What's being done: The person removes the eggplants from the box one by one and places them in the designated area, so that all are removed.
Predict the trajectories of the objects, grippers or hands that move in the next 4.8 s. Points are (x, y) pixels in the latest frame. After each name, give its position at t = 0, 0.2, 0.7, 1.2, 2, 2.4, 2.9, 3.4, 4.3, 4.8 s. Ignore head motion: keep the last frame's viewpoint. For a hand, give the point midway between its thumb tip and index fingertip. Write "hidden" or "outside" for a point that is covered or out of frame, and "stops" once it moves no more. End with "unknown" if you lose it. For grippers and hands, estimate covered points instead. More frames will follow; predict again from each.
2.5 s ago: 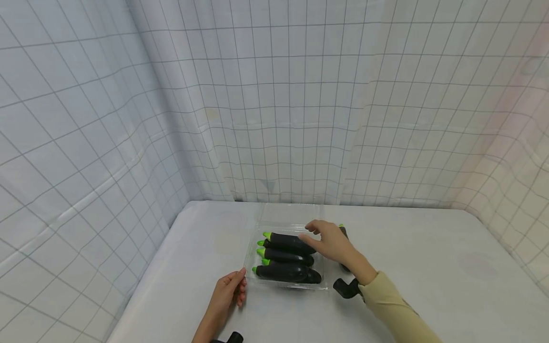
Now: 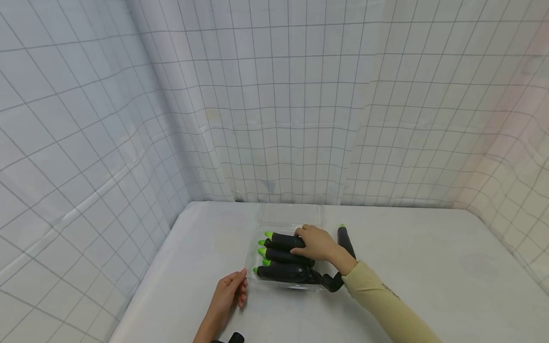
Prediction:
dark eggplant with green stem: (293, 242) (292, 242) (292, 241) (292, 237) (291, 230) (292, 228) (296, 225) (308, 222) (335, 222) (350, 222)
right hand: (284, 245) (284, 245) (283, 245) (284, 241) (284, 235) (284, 233) (288, 230) (299, 227) (325, 225) (341, 224)

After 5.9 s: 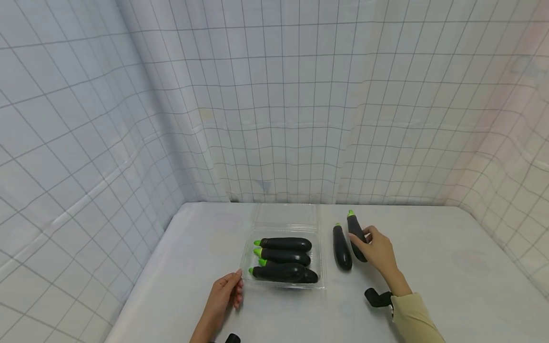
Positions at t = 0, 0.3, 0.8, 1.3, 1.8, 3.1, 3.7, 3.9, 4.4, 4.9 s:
right hand: (347, 234) (346, 238) (345, 241) (345, 243) (346, 244) (349, 240) (340, 232) (333, 231) (307, 233) (285, 247)

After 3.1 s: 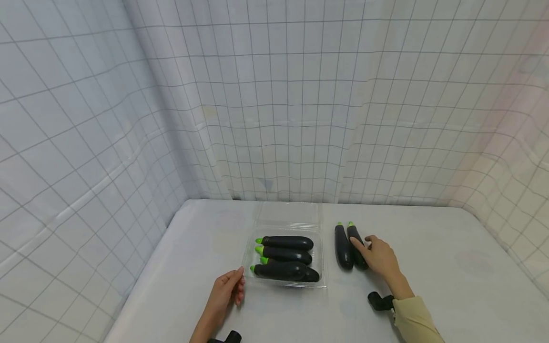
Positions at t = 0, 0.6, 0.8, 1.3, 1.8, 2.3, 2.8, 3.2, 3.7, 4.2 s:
right hand: (351, 240) (342, 232) (335, 231) (309, 231) (287, 245) (272, 255) (267, 259) (265, 263) (265, 268) (266, 271)

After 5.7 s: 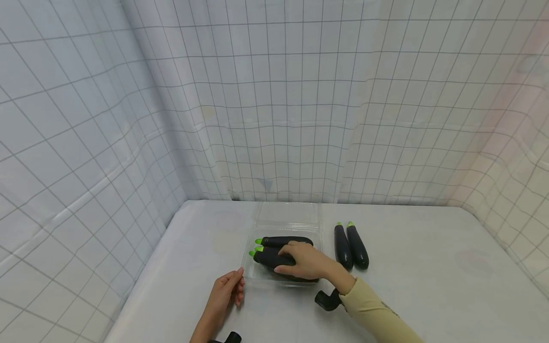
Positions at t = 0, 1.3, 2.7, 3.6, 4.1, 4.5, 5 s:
dark eggplant with green stem: (278, 264) (292, 239) (321, 229) (349, 228) (365, 230) (369, 235) (369, 239)
right hand: (268, 263) (282, 239) (311, 226) (340, 224) (354, 225) (358, 229) (359, 233)

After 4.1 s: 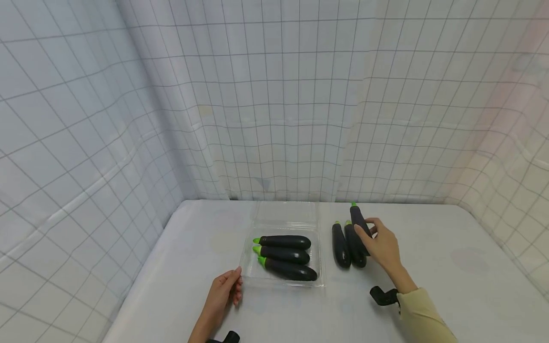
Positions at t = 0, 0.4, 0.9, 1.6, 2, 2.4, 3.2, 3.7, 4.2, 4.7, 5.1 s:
dark eggplant with green stem: (362, 229) (367, 233) (367, 238) (367, 241) stops
right hand: (352, 224) (356, 227) (356, 232) (356, 235) (358, 237) (359, 238) (353, 227) (326, 229) (298, 240) (283, 261) (278, 269)

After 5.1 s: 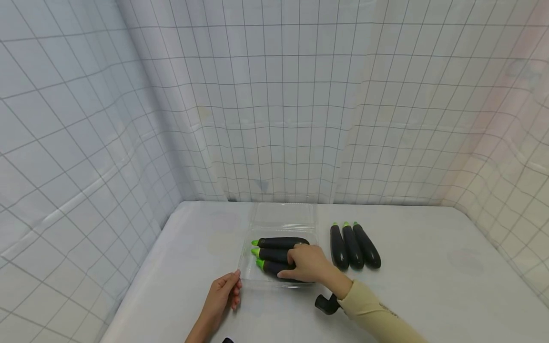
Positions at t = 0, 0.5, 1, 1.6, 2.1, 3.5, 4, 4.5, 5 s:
dark eggplant with green stem: (286, 272) (283, 274) (283, 274) (282, 272) (281, 270) (280, 265) (281, 262) (283, 259) (285, 255)
right hand: (277, 271) (277, 273) (276, 274) (276, 273) (276, 271) (275, 266) (275, 263) (275, 259) (275, 253)

